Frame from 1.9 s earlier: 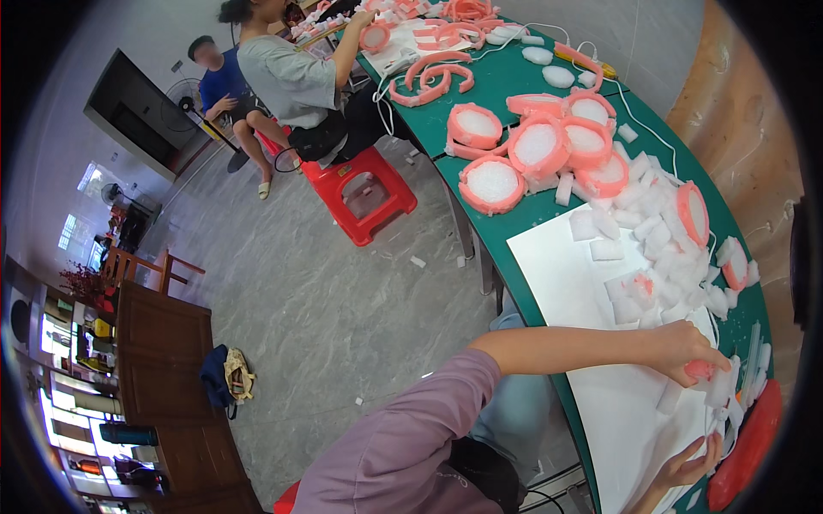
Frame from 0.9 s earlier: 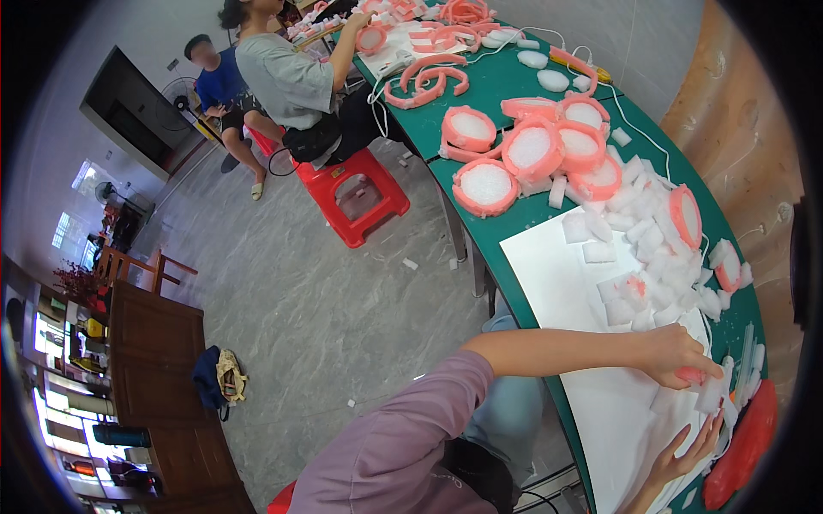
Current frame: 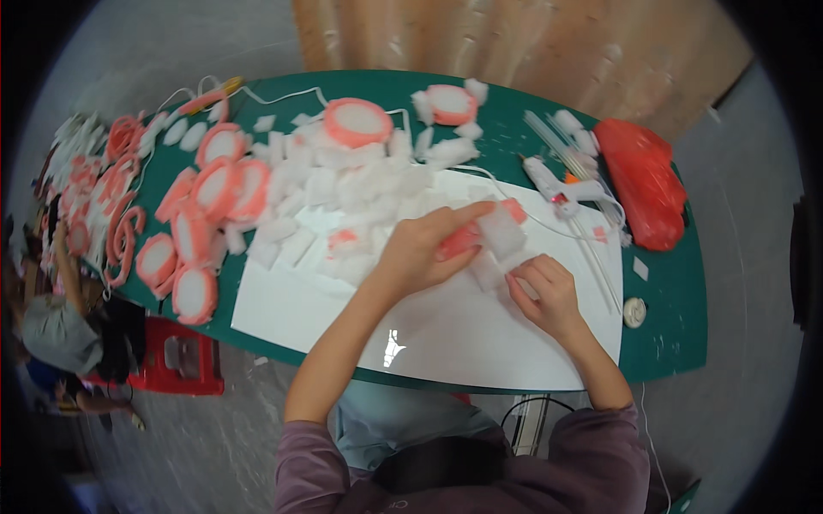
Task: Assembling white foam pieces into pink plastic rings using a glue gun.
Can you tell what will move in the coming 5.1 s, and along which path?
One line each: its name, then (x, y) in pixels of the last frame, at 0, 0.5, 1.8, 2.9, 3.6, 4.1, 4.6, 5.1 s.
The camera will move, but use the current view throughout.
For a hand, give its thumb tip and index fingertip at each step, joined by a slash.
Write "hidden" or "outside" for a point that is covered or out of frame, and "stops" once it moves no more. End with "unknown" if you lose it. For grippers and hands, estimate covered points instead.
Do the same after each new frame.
pink foam ring with white foam block: (481, 233) (501, 247) (486, 229) (486, 236) stops
left hand: (472, 251)/(490, 203) (479, 259)/(509, 227) (469, 246)/(486, 197) (476, 246)/(496, 211) (471, 252)/(495, 218) (471, 255)/(493, 220) (474, 254)/(496, 217) (478, 253)/(505, 219)
right hand: (513, 286)/(519, 275) (519, 281)/(521, 256) (526, 238)/(509, 210) (510, 230)/(488, 205) (526, 239)/(519, 222) (520, 241)/(512, 228) (516, 251)/(512, 226) (512, 269)/(515, 226)

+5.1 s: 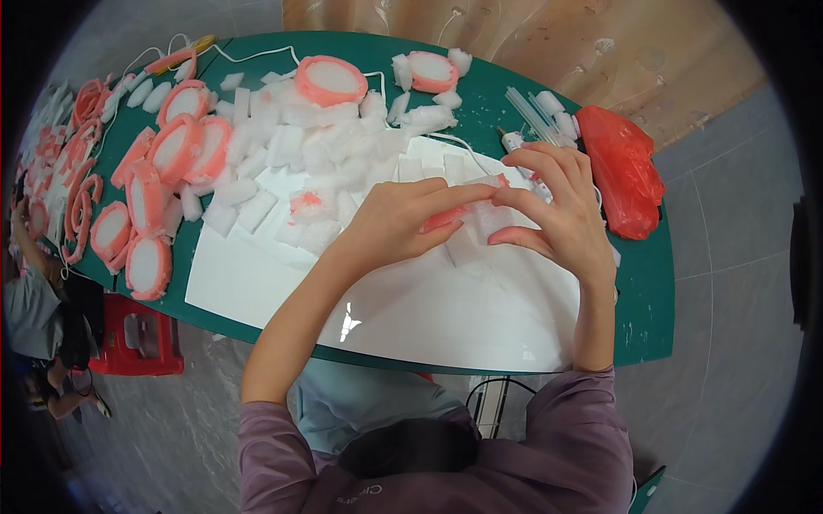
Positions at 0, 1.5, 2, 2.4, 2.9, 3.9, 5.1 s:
left hand: (454, 224)/(486, 189) (448, 229)/(480, 194) (449, 222)/(480, 183) (447, 224)/(480, 182) (446, 220)/(469, 172) stops
right hand: (492, 243)/(499, 197) (528, 222)/(533, 199) (518, 234)/(526, 217) (521, 233)/(527, 224) (436, 353)/(443, 345) (384, 379)/(367, 367) (385, 364)/(366, 349)

